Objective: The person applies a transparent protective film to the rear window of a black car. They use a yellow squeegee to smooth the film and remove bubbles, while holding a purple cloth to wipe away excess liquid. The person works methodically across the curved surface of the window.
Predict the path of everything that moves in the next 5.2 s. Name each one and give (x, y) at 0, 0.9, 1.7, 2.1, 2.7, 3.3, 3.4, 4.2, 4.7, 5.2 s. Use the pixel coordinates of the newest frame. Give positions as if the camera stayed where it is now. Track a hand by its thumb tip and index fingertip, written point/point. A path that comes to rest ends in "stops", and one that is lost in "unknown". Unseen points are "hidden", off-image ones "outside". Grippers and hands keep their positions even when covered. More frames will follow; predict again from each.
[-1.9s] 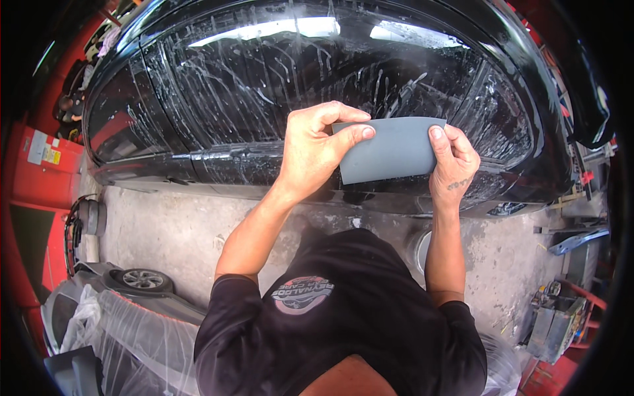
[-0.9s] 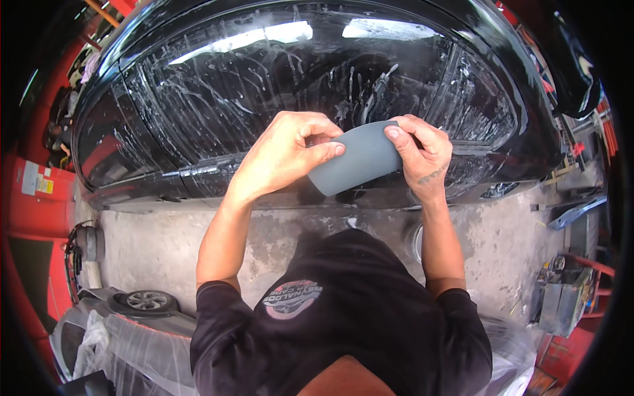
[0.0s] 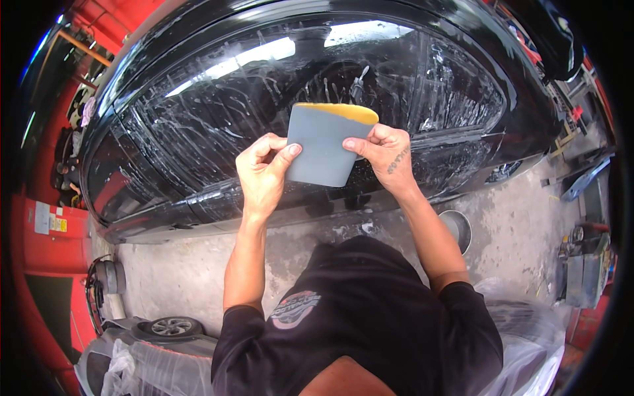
grey sandpaper with yellow printed backing: (324, 145) (337, 157) (325, 129) (321, 136) (344, 161) (330, 157) (337, 163) (324, 179) (312, 188) (323, 194)
left hand: (298, 147)/(296, 148) (311, 156)/(305, 161) (304, 142)/(297, 148) (300, 144)/(298, 149) (323, 164)/(320, 168) (311, 164)/(311, 153) (315, 169)/(316, 165) (309, 173)/(308, 169) (298, 187)/(298, 182) (314, 189)/(308, 192)
right hand: (347, 145)/(346, 138) (372, 126)/(370, 126) (352, 152)/(353, 161) (350, 158)/(348, 161) (364, 138)/(356, 114) (342, 140)/(341, 135) (343, 136)/(341, 132) (319, 162)/(320, 160) (314, 177)/(315, 173) (320, 183)/(323, 179)

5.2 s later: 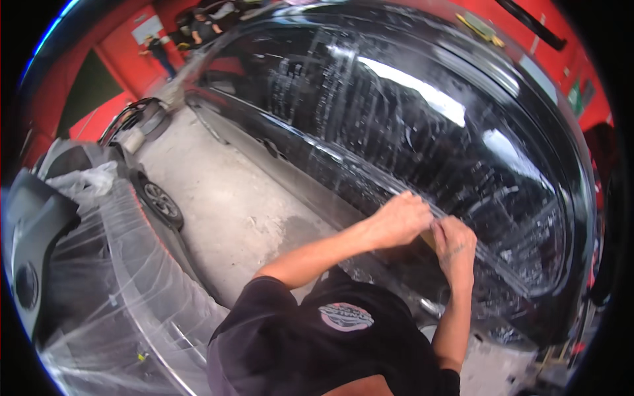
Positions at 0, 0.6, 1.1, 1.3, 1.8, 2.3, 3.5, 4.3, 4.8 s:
grey sandpaper with yellow printed backing: (429, 235) (432, 252) (424, 219) (447, 213) (479, 219) (456, 169) (430, 175) (415, 173) (392, 142)
left hand: (425, 226)/(419, 224) (422, 231)/(420, 229) (417, 194)/(411, 197) (414, 206)/(412, 203) (400, 194)/(402, 190) (404, 168)/(405, 155) (412, 175)/(417, 168) (395, 164)/(400, 157) (365, 144)/(373, 135)
right hand: (437, 226)/(439, 226) (434, 228)/(435, 227) (417, 242)/(432, 215) (462, 223)/(462, 217) (499, 223)/(497, 220) (471, 194)/(474, 187) (453, 197)/(463, 183) (438, 188)/(440, 176) (433, 152)/(436, 140)

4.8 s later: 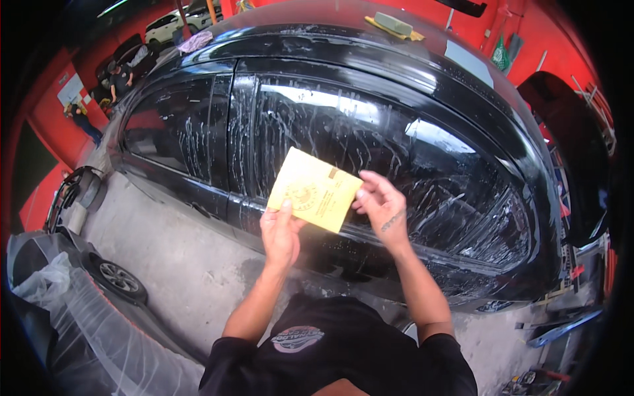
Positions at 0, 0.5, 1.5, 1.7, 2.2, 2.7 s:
grey sandpaper with yellow printed backing: (314, 190) (301, 198) (281, 166) (287, 174) (308, 201) (330, 215)
grey-green sanding block: (393, 25) (393, 24) (284, 184) (291, 192) (322, 207) (333, 219)
left hand: (286, 202)/(293, 188) (280, 205)/(285, 194) (265, 189)/(273, 173) (274, 199)/(280, 180) (304, 222)/(312, 197) (328, 241)/(320, 215)
right hand: (362, 189)/(362, 172) (399, 25)/(410, 19) (295, 200)/(294, 175) (300, 208)/(301, 183) (328, 223)/(331, 196) (338, 242)/(340, 214)

